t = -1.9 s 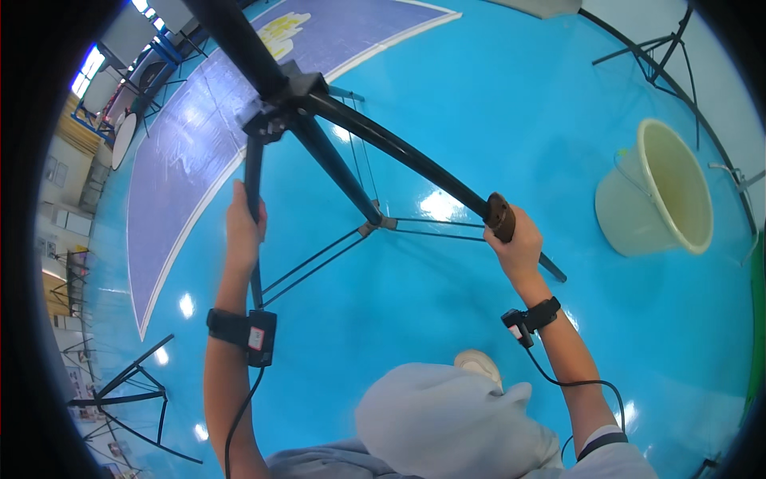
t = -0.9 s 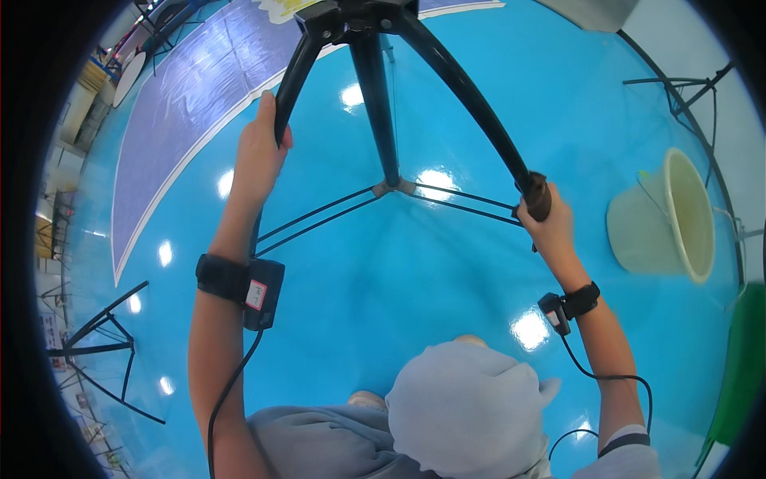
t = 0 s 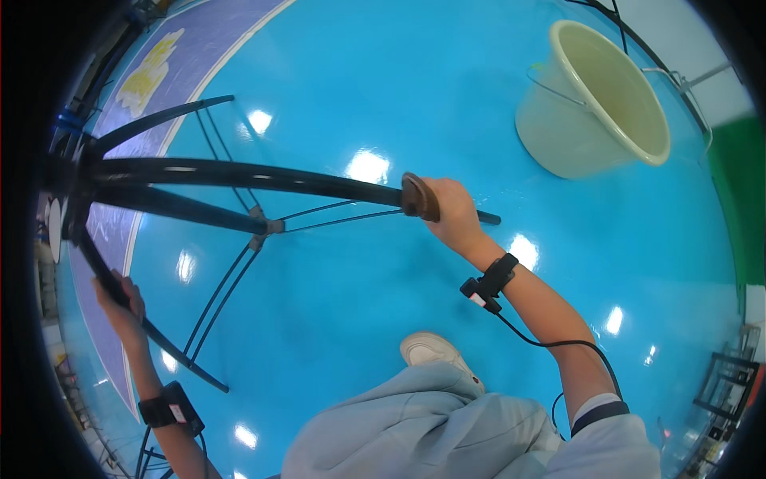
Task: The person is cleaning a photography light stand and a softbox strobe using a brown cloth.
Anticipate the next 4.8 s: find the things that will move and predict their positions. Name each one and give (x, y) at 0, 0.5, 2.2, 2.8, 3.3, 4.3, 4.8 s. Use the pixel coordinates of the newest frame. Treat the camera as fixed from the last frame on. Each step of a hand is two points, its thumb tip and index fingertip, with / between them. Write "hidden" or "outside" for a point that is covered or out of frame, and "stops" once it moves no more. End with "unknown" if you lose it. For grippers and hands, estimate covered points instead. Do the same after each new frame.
brown cloth: (419, 198) (434, 209) (464, 213) (462, 209) (172, 159) (103, 332) (135, 276)
left hand: (97, 280)/(120, 283) (95, 282)/(125, 298) (97, 273)/(123, 284) (101, 270)/(126, 276) (112, 262)/(148, 282) (140, 324)/(110, 303) (113, 285)/(104, 268)
right hand: (425, 210)/(423, 185) (434, 223)/(440, 193) (459, 227)/(469, 193) (454, 226)/(464, 194) (187, 188)/(184, 142) (121, 329)/(88, 313) (153, 295)/(185, 270)

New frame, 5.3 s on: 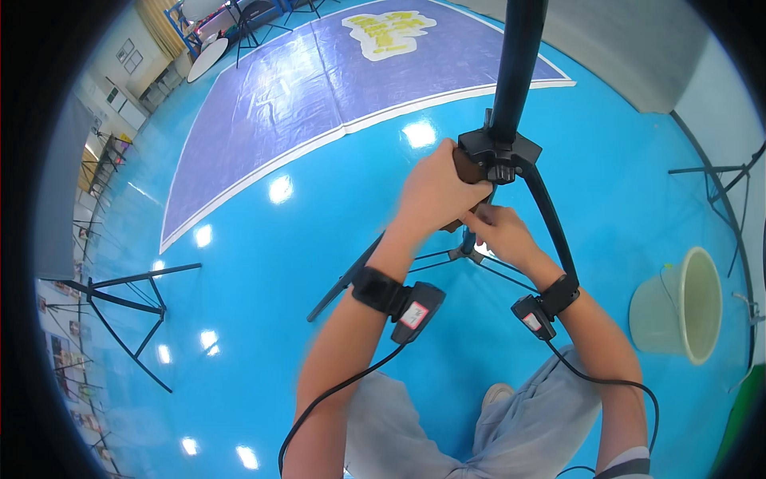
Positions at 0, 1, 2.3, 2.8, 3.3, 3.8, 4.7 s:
brown cloth: (467, 170) (415, 233) (353, 292) (377, 279) (338, 314) (323, 309) (353, 345)
left hand: (481, 188)/(461, 155) (427, 225)/(416, 194) (348, 303)/(341, 283) (368, 288)/(358, 271) (325, 327)/(321, 306) (309, 323)/(305, 300) (342, 339)/(339, 326)
right hand: (460, 219)/(476, 228) (470, 276)/(477, 262) (530, 279)/(537, 267) (519, 283)/(522, 269) (543, 271)/(547, 258) (528, 262)/(533, 250) (515, 268)/(515, 254)

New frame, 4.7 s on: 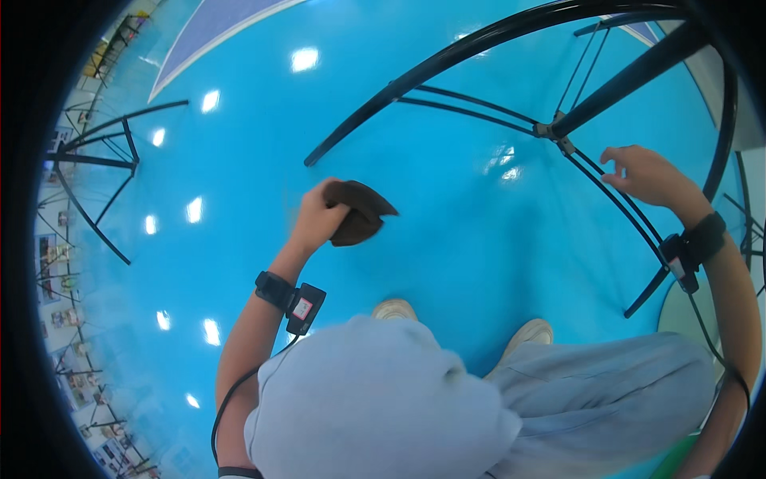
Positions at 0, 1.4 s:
brown cloth: (358, 211) (436, 128)
left hand: (344, 199)/(346, 181) (353, 93)/(363, 117)
right hand: (611, 180)/(610, 165) (451, 134)/(461, 111)

